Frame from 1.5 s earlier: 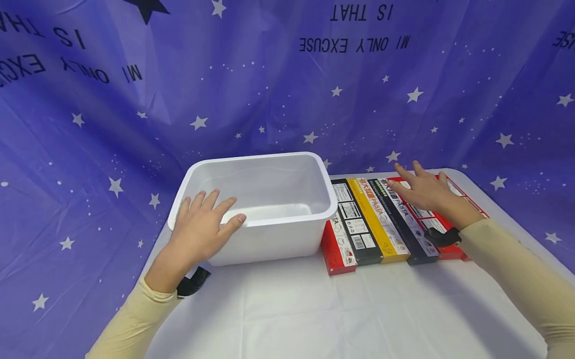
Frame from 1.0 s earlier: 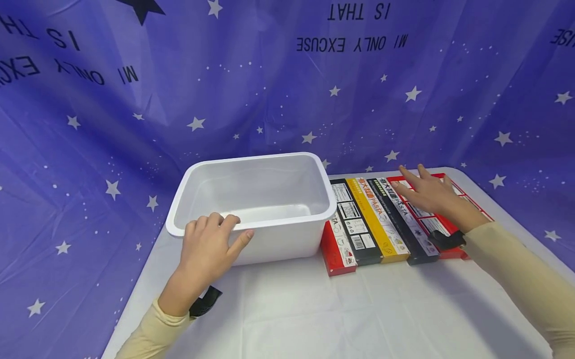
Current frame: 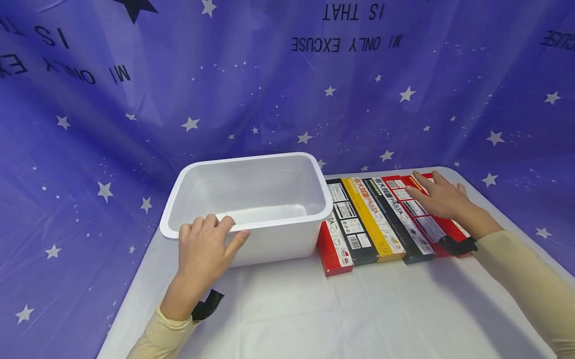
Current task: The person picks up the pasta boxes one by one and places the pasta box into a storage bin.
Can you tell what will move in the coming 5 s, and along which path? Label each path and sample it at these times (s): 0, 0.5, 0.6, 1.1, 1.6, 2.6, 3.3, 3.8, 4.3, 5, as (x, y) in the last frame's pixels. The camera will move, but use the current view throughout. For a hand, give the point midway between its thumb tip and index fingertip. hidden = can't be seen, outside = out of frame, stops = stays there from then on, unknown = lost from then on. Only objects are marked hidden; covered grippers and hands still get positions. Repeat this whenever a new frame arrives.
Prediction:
red pasta box with white label panels: (462, 203) (462, 203) (462, 203) (462, 203) (462, 205) (468, 204) (467, 204) (468, 191) (442, 170) (401, 152)
right hand: (412, 179) (454, 192) (461, 196) (471, 215) (474, 219) (482, 224) (481, 226) (485, 208) (462, 183) (423, 165)

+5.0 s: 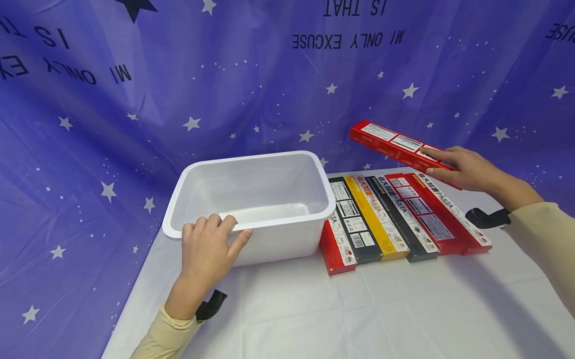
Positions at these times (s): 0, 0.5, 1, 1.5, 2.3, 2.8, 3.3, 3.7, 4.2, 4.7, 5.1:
red pasta box with white label panels: (404, 150) (361, 141) (318, 147) (281, 155) (258, 170) (253, 180) (253, 189) (251, 195) (250, 200) stops
right hand: (426, 162) (386, 152) (343, 153) (311, 158) (281, 172) (269, 179) (263, 185) (259, 192) (261, 198) stops

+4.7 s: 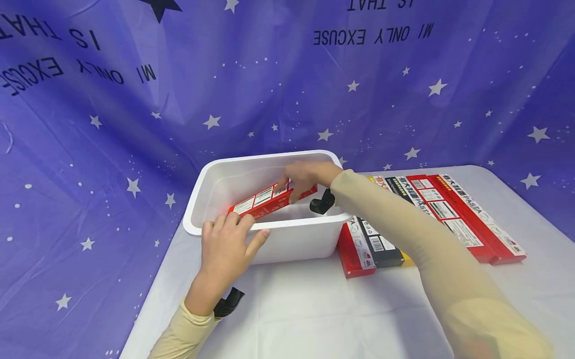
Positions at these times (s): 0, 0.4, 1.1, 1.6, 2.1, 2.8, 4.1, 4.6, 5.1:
red pasta box with white label panels: (270, 200) (271, 200) (271, 201) (272, 201) (279, 210) stops
right hand: (281, 198) (282, 197) (285, 196) (288, 195) (289, 185) (294, 173) (468, 198) (482, 217) (479, 224)

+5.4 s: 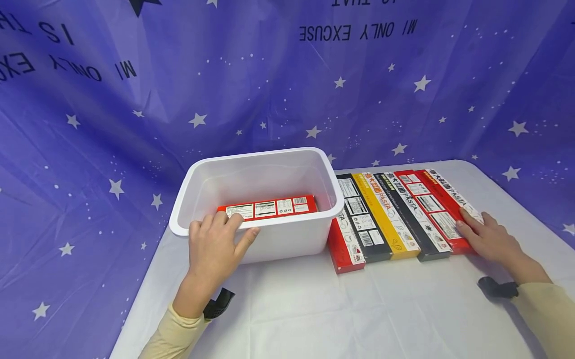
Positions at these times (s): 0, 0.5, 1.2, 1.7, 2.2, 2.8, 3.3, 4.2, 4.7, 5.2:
red pasta box with white PASTA stripe: (457, 207) (458, 206) (461, 205) (461, 204) (461, 203) (453, 184) (425, 166) (370, 144) (329, 145) (291, 156)
right hand: (463, 218) (469, 216) (470, 219) (471, 220) (471, 216) (471, 196) (445, 177) (392, 153) (353, 149) (318, 157)

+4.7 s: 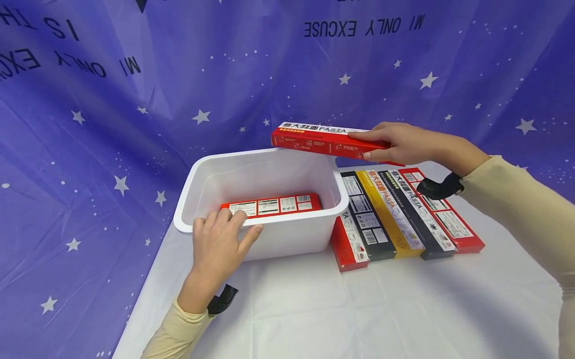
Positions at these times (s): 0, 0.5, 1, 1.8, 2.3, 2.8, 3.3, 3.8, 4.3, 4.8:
red pasta box with white PASTA stripe: (334, 143) (295, 153) (274, 169) (263, 188) (261, 191) (262, 192) (262, 192) (263, 192) (264, 193) (267, 202)
right hand: (357, 147) (322, 155) (293, 170) (272, 186) (272, 190) (274, 192) (276, 192) (277, 192) (279, 191) (280, 182)

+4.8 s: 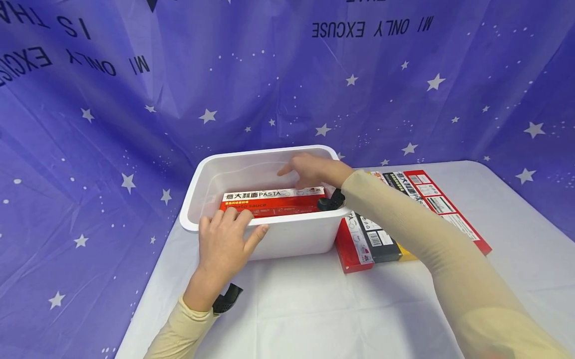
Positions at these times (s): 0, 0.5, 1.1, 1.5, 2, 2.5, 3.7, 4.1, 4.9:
red pasta box with white label panels: (445, 208) (445, 208) (445, 208) (445, 208) (445, 208) (445, 208) (452, 206) (453, 205) (455, 191)
right hand: (286, 182) (283, 172) (345, 161) (395, 178) (434, 206) (447, 218) (465, 222) (467, 221) (468, 202)

